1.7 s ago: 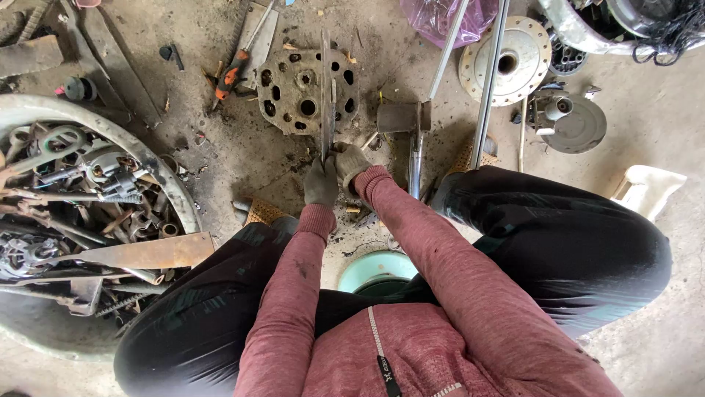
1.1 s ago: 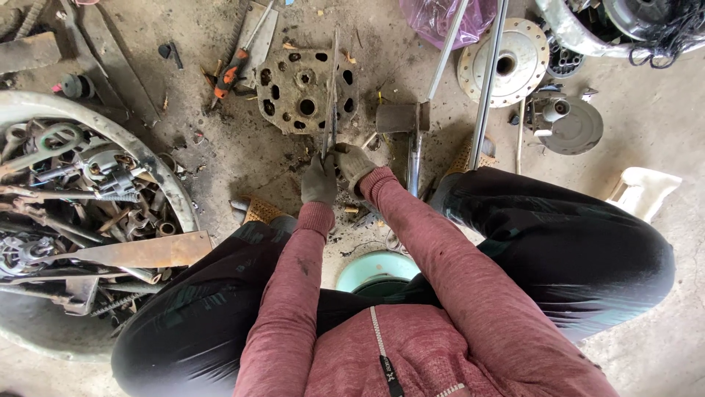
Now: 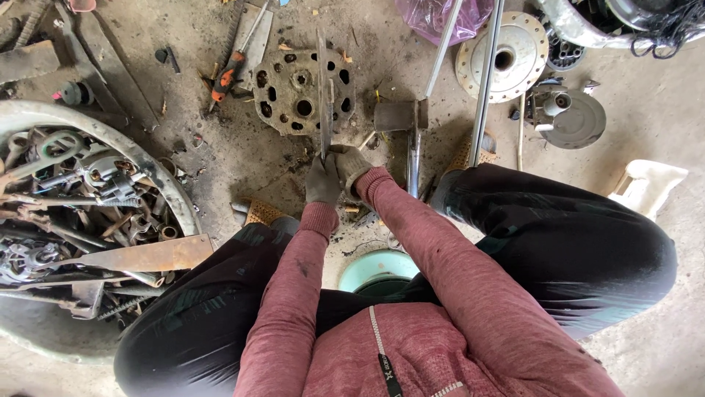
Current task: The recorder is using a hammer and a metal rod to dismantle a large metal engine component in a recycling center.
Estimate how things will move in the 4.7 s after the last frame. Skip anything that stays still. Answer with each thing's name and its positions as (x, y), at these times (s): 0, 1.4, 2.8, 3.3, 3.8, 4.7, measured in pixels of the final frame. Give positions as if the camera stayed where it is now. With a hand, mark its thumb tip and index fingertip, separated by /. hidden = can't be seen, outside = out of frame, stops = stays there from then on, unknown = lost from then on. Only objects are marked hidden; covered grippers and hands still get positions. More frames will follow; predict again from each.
long steel knife: (324, 94) (330, 95) (330, 93) (332, 92) (336, 86) (331, 103)
hammer with black handle: hidden hidden (359, 198) (359, 176) (393, 141) (345, 35)
right hand: (328, 153)/(320, 153) (327, 155)/(320, 149) (367, 176)/(377, 167) (365, 196)/(364, 174) (373, 155)/(382, 150) (333, 69)/(345, 29)

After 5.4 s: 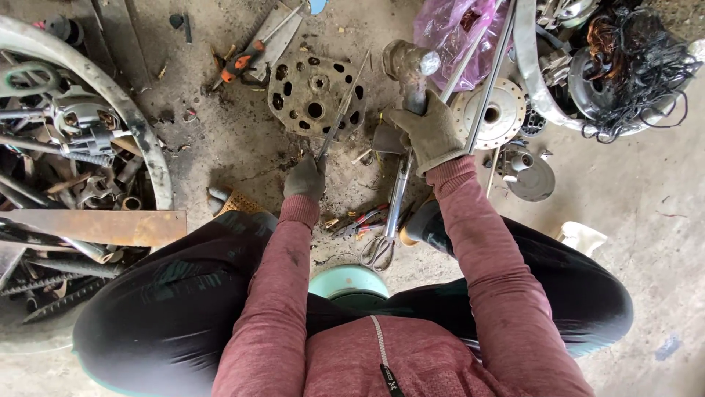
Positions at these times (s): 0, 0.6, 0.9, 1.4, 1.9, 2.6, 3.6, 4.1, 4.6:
long steel knife: (344, 107) (347, 108) (348, 107) (348, 107) (348, 108) (348, 109) (342, 101) (340, 98) (321, 89)
hammer with black handle: (415, 97) (409, 105) (406, 107) (400, 111) (395, 114) (392, 119) (386, 140) (407, 125) (380, 178)
right hand: (389, 113)/(403, 108) (386, 117)/(396, 111) (386, 122)/(395, 116) (380, 128)/(390, 122) (377, 131)/(386, 124) (376, 139)/(386, 130) (377, 140)/(382, 110) (396, 142)/(406, 138) (381, 189)/(391, 177)

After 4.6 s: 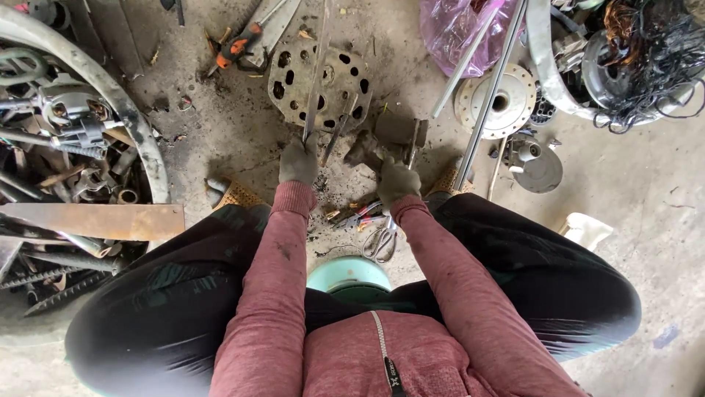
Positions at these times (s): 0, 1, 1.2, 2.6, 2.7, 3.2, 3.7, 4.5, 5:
long steel knife: (317, 72) (342, 83) (343, 86) (345, 89) (345, 89) (341, 88) (343, 90) stops
short metal rod with thick end: (338, 130) (341, 106) (338, 109) (338, 109) (339, 108) (336, 109) (338, 107) (338, 107) hidden
hammer with black handle: (380, 165) (379, 179) (379, 179) (379, 179) (379, 179) (379, 179) (385, 163) (393, 139) (372, 115)
left hand: (314, 134)/(304, 153) (323, 141)/(309, 155) (323, 141)/(309, 152) (322, 144)/(309, 158) (322, 144)/(308, 158) (322, 144)/(308, 159) (323, 143)/(313, 160) (326, 143)/(315, 153) (327, 143)/(319, 154)
right hand: (381, 177)/(391, 164) (325, 170)/(320, 155) (319, 157)/(320, 149) (322, 162)/(323, 156) (321, 161)/(323, 155) (328, 172)/(325, 156) (344, 167)/(341, 151) (372, 162)/(376, 143) (352, 139)/(363, 127)

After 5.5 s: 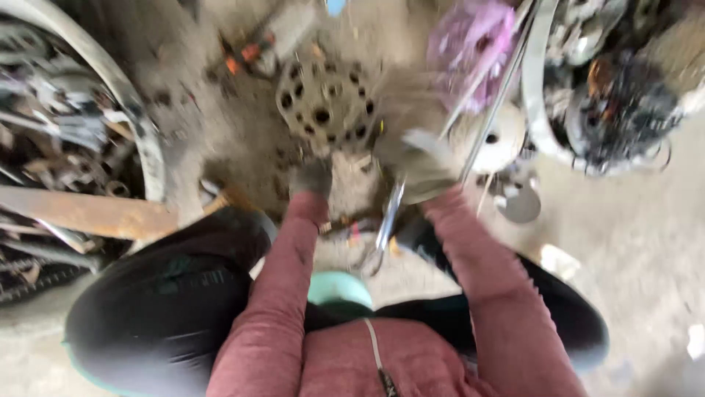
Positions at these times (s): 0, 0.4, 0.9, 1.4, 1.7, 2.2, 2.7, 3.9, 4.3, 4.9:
long steel knife: (342, 123) (326, 118) (306, 111) (308, 114) (304, 113) (308, 103) (317, 104) (318, 108) (318, 106) (321, 99)
short metal rod with thick end: hidden hidden hidden hidden hidden (374, 153) (368, 154) (364, 159) (365, 158) (434, 103)
hammer with black handle: (413, 138) (426, 127) (385, 188) (404, 210) stops
left hand: (330, 156)/(319, 166) (317, 158)/(311, 153) (312, 122)/(305, 142) (313, 129)/(307, 154) (310, 135)/(302, 156) (310, 147)/(301, 164) (313, 145)/(303, 167) (312, 150)/(306, 172) (312, 151)/(304, 173) (318, 150)/(311, 169)
right hand: (440, 139)/(435, 113) (406, 147)/(410, 142) (390, 179)/(393, 179) (295, 205)/(295, 196) (313, 203)/(320, 194) (368, 168)/(375, 154) (360, 183)/(360, 176) (371, 181)/(376, 175) (374, 183)/(377, 177) (421, 144)/(408, 135)

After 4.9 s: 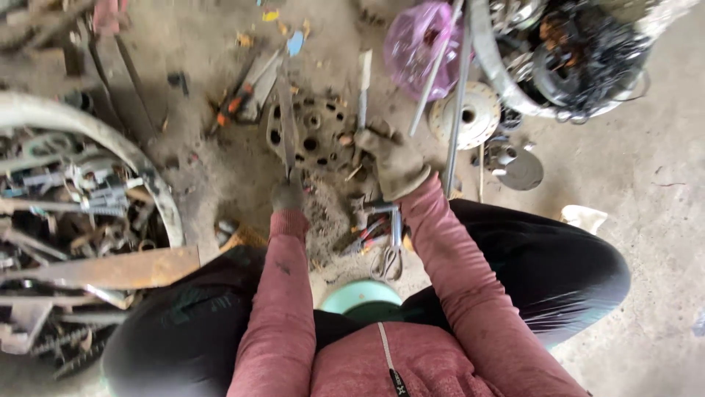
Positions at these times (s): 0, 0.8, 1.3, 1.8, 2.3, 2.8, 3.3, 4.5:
long steel knife: (286, 119) (291, 119) (291, 120) (292, 117) (293, 125) (292, 120) (291, 121) (324, 124)
short metal rod with thick end: (363, 94) (432, 114) (434, 129) (372, 93) (377, 96) (371, 102) (356, 144) (330, 150)
left hand: (296, 168)/(298, 187) (299, 165)/(299, 184) (298, 166)/(297, 182) (299, 165)/(299, 184) (299, 166)/(299, 185) (299, 167)/(297, 186) (299, 172)/(298, 192) (315, 174)/(306, 194)
right hand: (368, 136)/(354, 130) (422, 166)/(408, 172) (425, 165)/(420, 191) (368, 137)/(375, 128) (368, 141)/(376, 130) (362, 141)/(371, 130) (352, 165)/(352, 162) (329, 177)/(333, 175)

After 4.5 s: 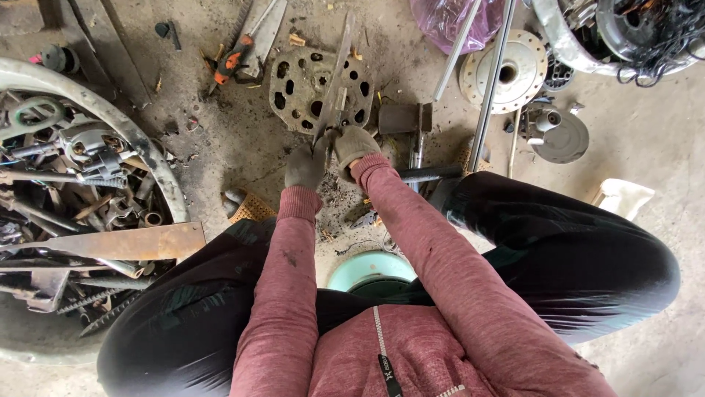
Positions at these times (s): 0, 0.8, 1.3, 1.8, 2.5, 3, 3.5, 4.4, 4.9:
long steel knife: (334, 79) (339, 80) (344, 84) (344, 86) (344, 89) (346, 92) stops
hammer with black handle: (410, 175) (410, 175) (410, 175) (410, 175) (410, 175) (410, 175) (410, 175) (410, 175) (392, 178)
left hand: (324, 139)/(315, 160) (324, 140)/(315, 160) (323, 145)/(312, 160) (323, 144)/(313, 163) (324, 145)/(313, 163) (322, 151)/(311, 162) stops
right hand: (339, 142)/(344, 138) (335, 156)/(343, 153) (337, 141)/(342, 144) (339, 146)/(341, 141) (337, 143)/(339, 143) (343, 151)/(345, 149) (340, 147)/(342, 146) (433, 190)/(428, 180) (396, 167)/(399, 170)

